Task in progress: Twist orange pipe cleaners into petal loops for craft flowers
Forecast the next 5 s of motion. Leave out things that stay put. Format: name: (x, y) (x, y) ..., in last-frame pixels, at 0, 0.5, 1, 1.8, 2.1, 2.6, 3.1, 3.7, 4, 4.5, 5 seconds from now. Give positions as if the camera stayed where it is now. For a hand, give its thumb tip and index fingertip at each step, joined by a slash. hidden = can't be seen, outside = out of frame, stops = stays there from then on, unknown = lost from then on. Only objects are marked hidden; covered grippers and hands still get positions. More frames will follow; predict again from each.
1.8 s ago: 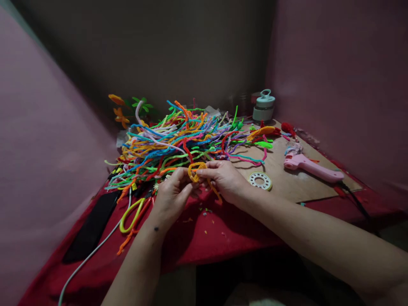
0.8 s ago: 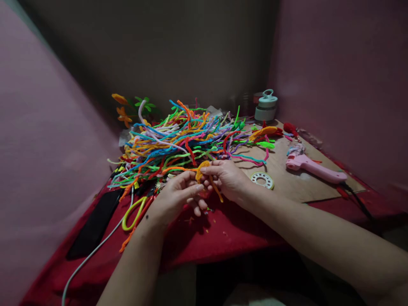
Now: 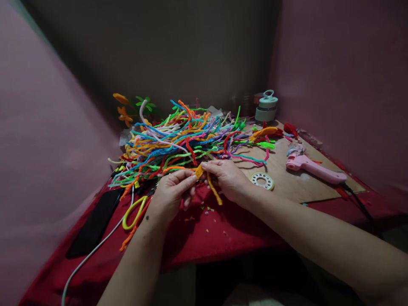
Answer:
orange pipe cleaner petal: (200, 172) (195, 169) (192, 167) (197, 167) (198, 169) (192, 166) (196, 171) (200, 173) stops
left hand: (198, 177)/(199, 179) (191, 174)/(190, 175) (196, 176)/(193, 178) (200, 178)/(196, 180) (200, 178)/(197, 177) (194, 175)/(192, 174) (200, 178)/(197, 179) (196, 178)/(193, 184) (196, 178)/(192, 183) (204, 181)/(203, 182) (205, 181)/(201, 187)
right hand: (200, 165)/(203, 174) (193, 191)/(202, 194) (197, 167)/(203, 168) (203, 175)/(199, 179) (197, 175)/(203, 175) (198, 168)/(198, 174) (197, 168)/(200, 173) (198, 168)/(204, 169) (198, 169)/(205, 170) (197, 171)/(203, 173) (201, 169)/(206, 169)

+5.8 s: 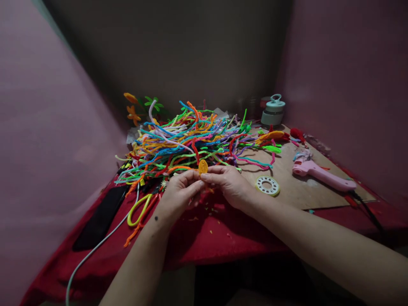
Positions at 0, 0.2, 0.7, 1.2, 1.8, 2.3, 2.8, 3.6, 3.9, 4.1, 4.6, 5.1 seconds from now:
orange pipe cleaner petal: (203, 168) (203, 171) (199, 184) (199, 187) (200, 183) (201, 184) (204, 167) (202, 172) (201, 175) stops
left hand: (208, 182)/(206, 185) (199, 177)/(198, 178) (199, 177)/(200, 178) (199, 180)/(200, 184) (201, 178)/(200, 182) (199, 179)/(200, 181) (208, 183)/(205, 182) (203, 180)/(203, 178) (202, 181)/(200, 181) (202, 181)/(200, 181) (203, 180)/(203, 181) (202, 178)/(203, 178)
right hand: (202, 176)/(202, 177) (201, 178)/(204, 183) (197, 189)/(202, 196) (198, 192)/(204, 198) (197, 191)/(202, 198) (199, 189)/(204, 191) (202, 178)/(205, 178) (203, 183)/(208, 187) (202, 187)/(207, 191) (202, 188)/(207, 192) (204, 194)/(206, 197) (201, 188)/(205, 191)

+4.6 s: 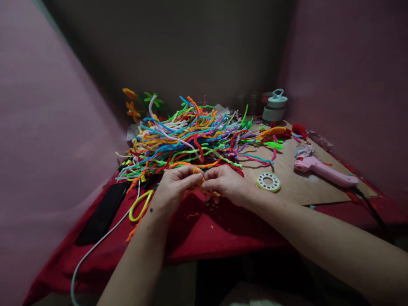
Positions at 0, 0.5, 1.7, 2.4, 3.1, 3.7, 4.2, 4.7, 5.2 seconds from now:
orange pipe cleaner petal: (200, 175) (202, 173) (212, 158) (218, 155) (219, 152) (205, 164) (202, 173) (198, 172) (202, 176)
left hand: (204, 176)/(204, 177) (203, 174)/(204, 174) (211, 173)/(212, 180) (218, 181)/(213, 187) (215, 181)/(214, 180) (205, 172)/(204, 170) (203, 175)/(205, 171) (203, 173)/(202, 172) (201, 170)/(200, 170)
right hand: (205, 189)/(207, 193) (202, 184)/(206, 187) (206, 164)/(210, 164) (210, 157)/(215, 161) (211, 157)/(215, 159) (203, 174)/(208, 176) (203, 184)/(208, 186) (201, 182)/(205, 187) (202, 183)/(210, 186)

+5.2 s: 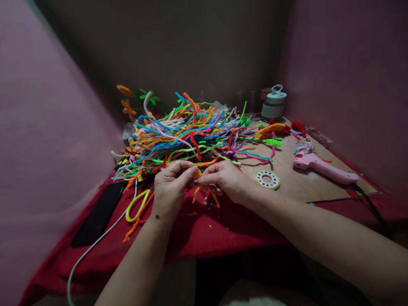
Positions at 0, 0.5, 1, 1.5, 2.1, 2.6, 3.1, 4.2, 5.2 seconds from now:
orange pipe cleaner petal: (198, 175) (199, 176) (199, 172) (202, 164) (208, 164) (207, 160) (205, 164) (205, 164) (207, 160)
left hand: (198, 169)/(196, 169) (198, 173)/(199, 171) (196, 166)/(198, 168) (204, 173)/(204, 174) (203, 177)/(203, 179) (198, 169)/(201, 168) (204, 177)/(202, 181) (200, 177)/(205, 184) (194, 167)/(205, 172)
right hand: (198, 182)/(207, 185) (200, 182)/(208, 186) (198, 181)/(205, 184) (200, 171)/(205, 174) (204, 171)/(209, 176) (201, 165)/(205, 167) (199, 171)/(198, 170) (199, 175)/(200, 174) (200, 167)/(203, 168)

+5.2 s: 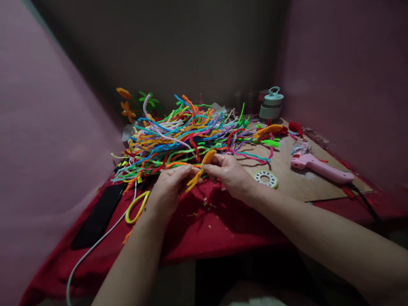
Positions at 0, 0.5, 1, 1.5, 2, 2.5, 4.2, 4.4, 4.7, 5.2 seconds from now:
orange pipe cleaner petal: (207, 161) (212, 159) (216, 156) (211, 154) (218, 147) (268, 113) (268, 126) stops
left hand: (194, 168)/(205, 173) (205, 179)/(207, 183) (202, 175)/(204, 177) (207, 172)/(208, 179) (211, 165)/(210, 174) (254, 119)/(251, 127) (271, 169)/(279, 171) (198, 143)/(205, 139) (124, 134)/(126, 132) (168, 126)/(173, 122)
right hand: (200, 167)/(203, 169) (205, 165)/(209, 168) (211, 158)/(211, 161) (207, 161)/(207, 159) (215, 144)/(213, 150) (195, 180)/(192, 185) unknown

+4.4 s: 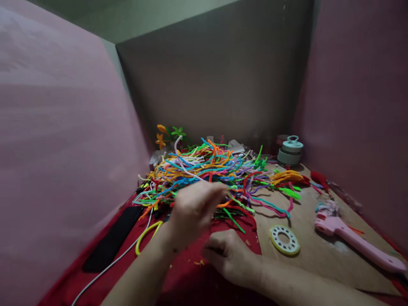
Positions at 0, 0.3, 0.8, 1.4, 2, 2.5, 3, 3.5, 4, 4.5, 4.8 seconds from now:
long orange pipe cleaner: hidden hidden hidden hidden (205, 161) (258, 131) (232, 173) (208, 177) (199, 192) (197, 201) (203, 192)
left hand: (220, 195)/(226, 191) (157, 167)/(159, 165) (194, 166)/(198, 163) (189, 172)/(191, 170) (198, 177)/(201, 173) (194, 171)/(200, 166) (214, 196)/(223, 190) (173, 175)/(182, 176) (166, 177)/(169, 173) (162, 176)/(165, 178) (169, 178)/(172, 175)

